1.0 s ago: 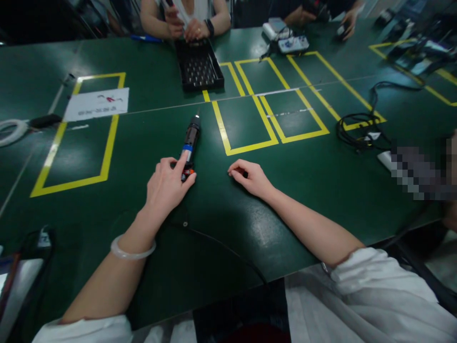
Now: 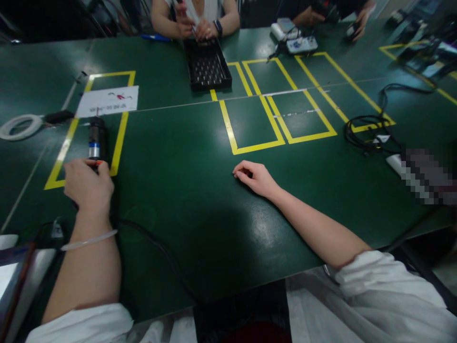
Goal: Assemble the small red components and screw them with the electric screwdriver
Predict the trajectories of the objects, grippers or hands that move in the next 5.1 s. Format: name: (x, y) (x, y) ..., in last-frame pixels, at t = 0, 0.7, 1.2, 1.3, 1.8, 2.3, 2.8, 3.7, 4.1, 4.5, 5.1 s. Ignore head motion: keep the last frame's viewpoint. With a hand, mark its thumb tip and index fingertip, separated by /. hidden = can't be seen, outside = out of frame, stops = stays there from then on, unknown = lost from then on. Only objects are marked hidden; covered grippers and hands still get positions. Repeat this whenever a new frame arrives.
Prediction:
black electric screwdriver with blue label: (96, 145) (98, 145) (98, 145) (98, 145) (98, 145) (98, 145) (98, 145) (98, 145) (98, 145) (98, 145) (108, 146)
small red component with metal tab: (92, 163) (172, 171) (231, 177) stops
left hand: (108, 166)/(98, 164) (226, 168)/(228, 159) (230, 168)/(234, 160) (230, 167)/(233, 165) (235, 175)/(232, 172) (231, 168)/(231, 172) (234, 176)/(230, 170) (234, 175)/(231, 170) (229, 170)/(228, 165) (132, 156)/(106, 142) unknown

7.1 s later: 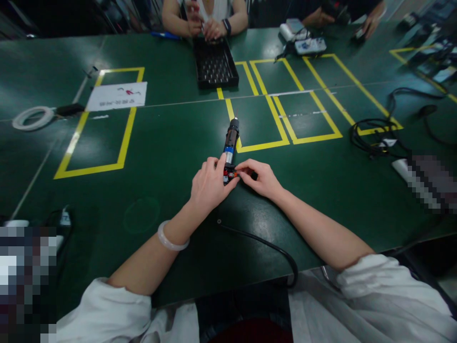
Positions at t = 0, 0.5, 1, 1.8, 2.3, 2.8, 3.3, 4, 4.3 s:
black electric screwdriver with blue label: (230, 150) (210, 144) (125, 136) (108, 137) stops
small red component with metal tab: (233, 174) (208, 170) (129, 157) (101, 153) (225, 175) (234, 176) stops
left hand: (235, 178)/(226, 154) (212, 172)/(207, 149) (138, 157)/(122, 143) (111, 151)/(104, 151) (230, 170)/(231, 155) (232, 167)/(234, 171) (237, 177)/(233, 174) stops
right hand: (241, 174)/(236, 173) (240, 174)/(236, 172) (239, 174)/(236, 175) (239, 175)/(236, 176) (234, 186)/(231, 173) (236, 181)/(234, 176) stops

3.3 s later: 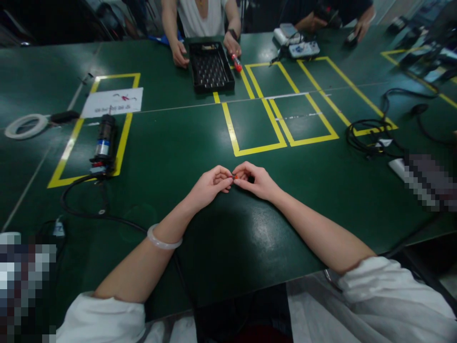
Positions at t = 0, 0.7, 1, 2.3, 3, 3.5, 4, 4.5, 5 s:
black electric screwdriver with blue label: (105, 144) (105, 144) (105, 144) (103, 143) (166, 147) (222, 151) (228, 153) stops
left hand: (235, 181)/(232, 178) (235, 184)/(230, 178) (235, 185)/(230, 178) (122, 160)/(97, 150) unknown

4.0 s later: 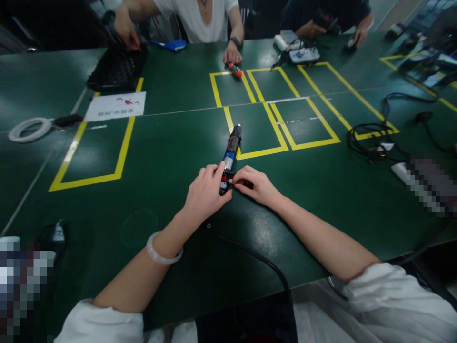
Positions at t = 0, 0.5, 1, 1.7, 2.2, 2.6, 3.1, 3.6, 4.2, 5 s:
black electric screwdriver with blue label: (231, 157) (231, 157) (231, 156) (213, 153) (120, 148) (98, 149) stops
small red component with metal tab: (231, 182) (231, 182) (231, 181) (210, 178) (122, 171) (95, 168) (162, 176) (232, 185) stops
left hand: (229, 189)/(225, 164) (229, 189)/(224, 163) (234, 187)/(224, 162) (213, 180)/(207, 157) (132, 169)/(114, 157) (108, 165)/(96, 169) (216, 178)/(219, 164) (230, 180)/(233, 183) (233, 182)/(233, 186) (235, 188)/(232, 184)

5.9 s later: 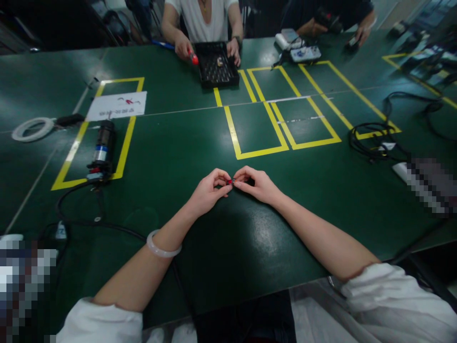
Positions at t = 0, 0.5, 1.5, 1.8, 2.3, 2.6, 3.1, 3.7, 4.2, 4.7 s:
black electric screwdriver with blue label: (104, 149) (104, 149) (104, 149) (104, 149) (104, 149) (104, 149) (103, 148) (199, 147) (228, 158) (230, 157)
left hand: (235, 188)/(230, 181) (234, 187)/(229, 181) (232, 185)/(230, 181) (232, 185)/(231, 181) (216, 175)/(216, 172) (126, 164)/(97, 151) (122, 175)/(102, 163) (207, 177)/(196, 158) (230, 189)/(225, 166) (233, 189)/(225, 165)

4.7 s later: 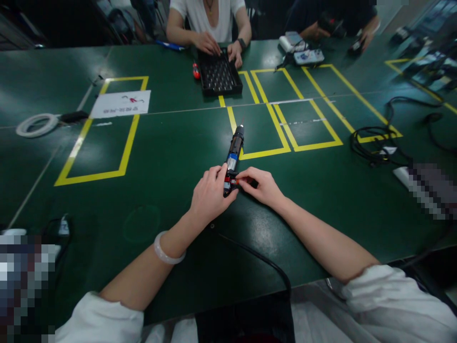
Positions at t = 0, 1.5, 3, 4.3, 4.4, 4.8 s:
black electric screwdriver with blue label: (233, 157) (129, 144) stops
small red component with metal tab: (234, 182) (134, 163) (132, 163) (237, 186) stops
left hand: (235, 189)/(228, 165) (144, 161)/(127, 147) (141, 167)/(127, 162) (237, 186)/(234, 188) (238, 188)/(234, 188) (239, 193)/(233, 185)
right hand: (240, 183)/(236, 181) (239, 184)/(236, 183) (239, 184)/(236, 185) (236, 192)/(237, 185) (236, 193)/(237, 185) (237, 188)/(238, 186)

